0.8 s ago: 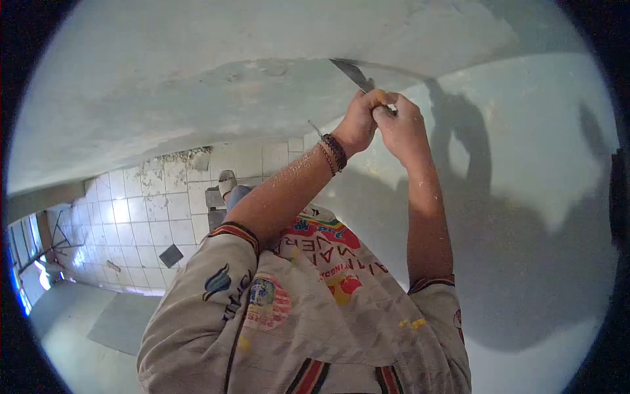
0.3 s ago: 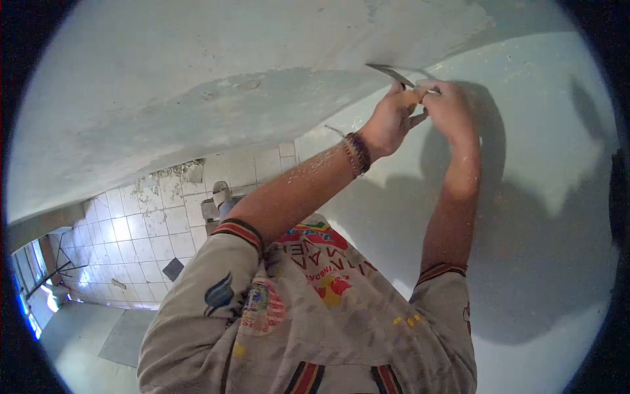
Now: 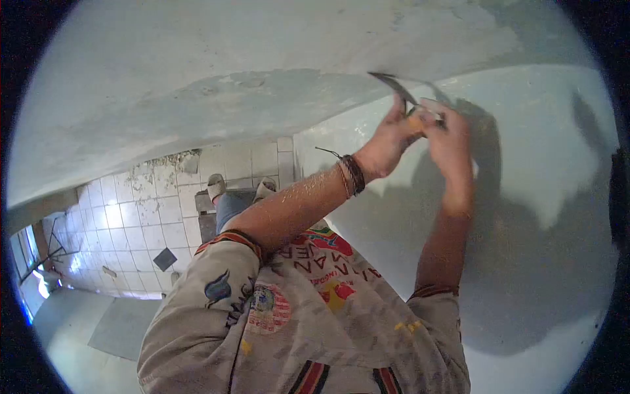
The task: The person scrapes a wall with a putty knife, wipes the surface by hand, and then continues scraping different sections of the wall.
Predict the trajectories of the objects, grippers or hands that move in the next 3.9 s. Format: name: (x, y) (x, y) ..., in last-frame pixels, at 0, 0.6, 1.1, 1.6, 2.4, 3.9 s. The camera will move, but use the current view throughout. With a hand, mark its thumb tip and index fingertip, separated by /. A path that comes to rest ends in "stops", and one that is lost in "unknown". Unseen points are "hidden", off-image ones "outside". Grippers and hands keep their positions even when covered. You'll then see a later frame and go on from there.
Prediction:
metal putty knife with dark handle: (406, 96) (324, 91) (241, 102) (224, 103) (241, 100) (199, 104)
left hand: (411, 103)/(423, 100) (336, 108)/(323, 86) (258, 108)/(233, 99) (245, 110)/(222, 101) (259, 114)/(223, 96) (210, 105)/(221, 85)
right hand: (411, 111)/(414, 106) (342, 106)/(334, 94) (268, 111)/(254, 101) (243, 111)/(239, 107) (256, 116)/(260, 106) (217, 108)/(209, 101)

